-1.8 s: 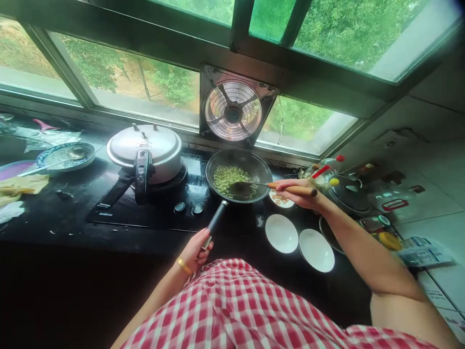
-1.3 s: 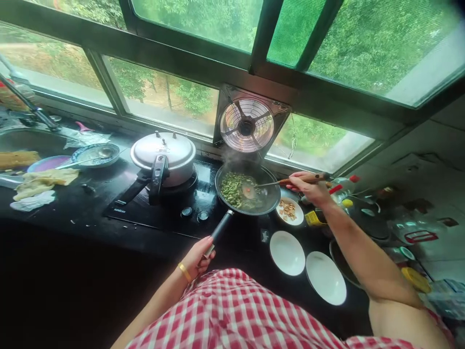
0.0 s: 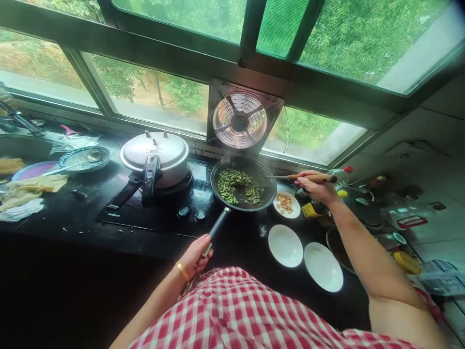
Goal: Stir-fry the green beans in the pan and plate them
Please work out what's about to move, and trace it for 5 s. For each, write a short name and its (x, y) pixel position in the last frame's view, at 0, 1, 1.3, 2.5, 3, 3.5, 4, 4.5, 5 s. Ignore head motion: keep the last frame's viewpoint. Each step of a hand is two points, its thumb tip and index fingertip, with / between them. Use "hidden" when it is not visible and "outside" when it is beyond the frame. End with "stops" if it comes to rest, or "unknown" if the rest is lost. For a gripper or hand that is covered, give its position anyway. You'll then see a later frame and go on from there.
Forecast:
metal spatula with wooden handle: (291, 177) (278, 195) (295, 179) (283, 203) (266, 190) (281, 178) (270, 172) (293, 204) (295, 185)
right hand: (295, 178)/(295, 176) (294, 201)/(292, 198) (295, 177)/(296, 176) (300, 217)/(294, 215) (277, 195)/(275, 194) (286, 174)/(286, 175) (274, 174)/(276, 173) (307, 222)/(303, 216) (299, 183)/(300, 182)

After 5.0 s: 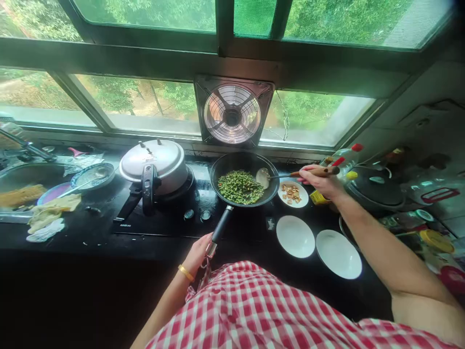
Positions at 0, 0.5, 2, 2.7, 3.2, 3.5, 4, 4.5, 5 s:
metal spatula with wooden handle: (295, 174) (297, 194) (288, 196) (293, 169) (268, 192) (278, 208) (257, 188) (281, 173) (293, 164)
left hand: (215, 235)/(216, 236) (222, 200)/(221, 202) (252, 326)/(273, 345) (220, 238)/(217, 231) stops
right hand: (299, 171)/(301, 171) (310, 193)/(309, 192) (311, 212)/(305, 207) (298, 167)/(301, 165) (286, 207)/(280, 205) (295, 220)/(288, 220) (269, 192)/(267, 191) (279, 161)/(281, 164) (292, 156)/(293, 157)

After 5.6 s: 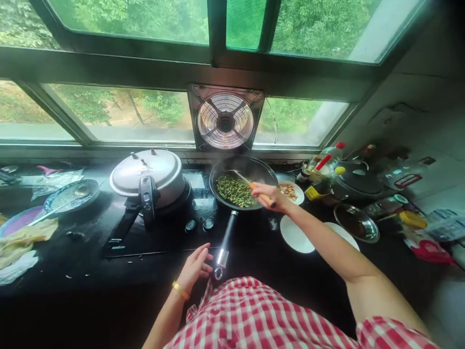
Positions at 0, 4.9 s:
metal spatula with wooden handle: (251, 185) (255, 214)
right hand: (258, 196)/(253, 195) (274, 164)/(275, 170)

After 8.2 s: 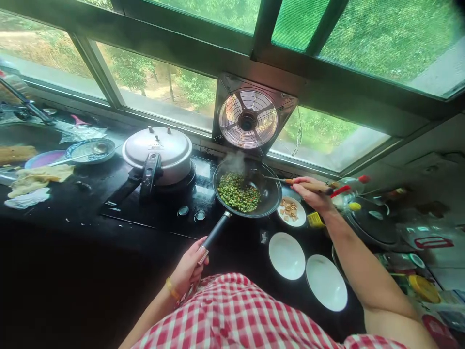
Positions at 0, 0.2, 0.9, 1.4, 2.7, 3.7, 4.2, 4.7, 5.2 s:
metal spatula with wooden handle: (288, 180) (260, 185) (281, 204) (296, 189) hidden (273, 177) (308, 223) (283, 215) (286, 190)
left hand: (208, 247)/(207, 240) (208, 247)/(207, 239) (208, 247)/(208, 239) (208, 247)/(208, 239) (208, 247)/(209, 239) (165, 269)/(169, 264) (175, 265)/(179, 261) (170, 270)/(174, 265) (167, 276)/(171, 271)
right hand: (292, 186)/(292, 184) (267, 194)/(265, 192) (294, 218)/(289, 215) (301, 189)/(300, 189) unknown

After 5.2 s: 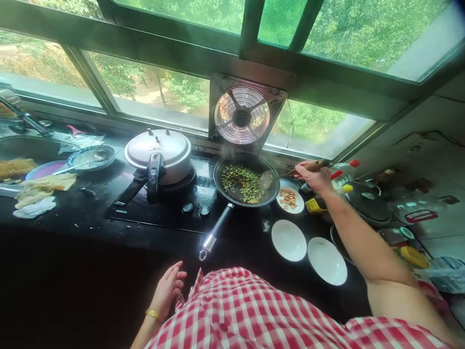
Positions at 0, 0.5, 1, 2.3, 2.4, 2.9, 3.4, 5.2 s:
metal spatula with wooden handle: (282, 176) (283, 164) (279, 200) (287, 175) (282, 170) (299, 168) (265, 175) hidden

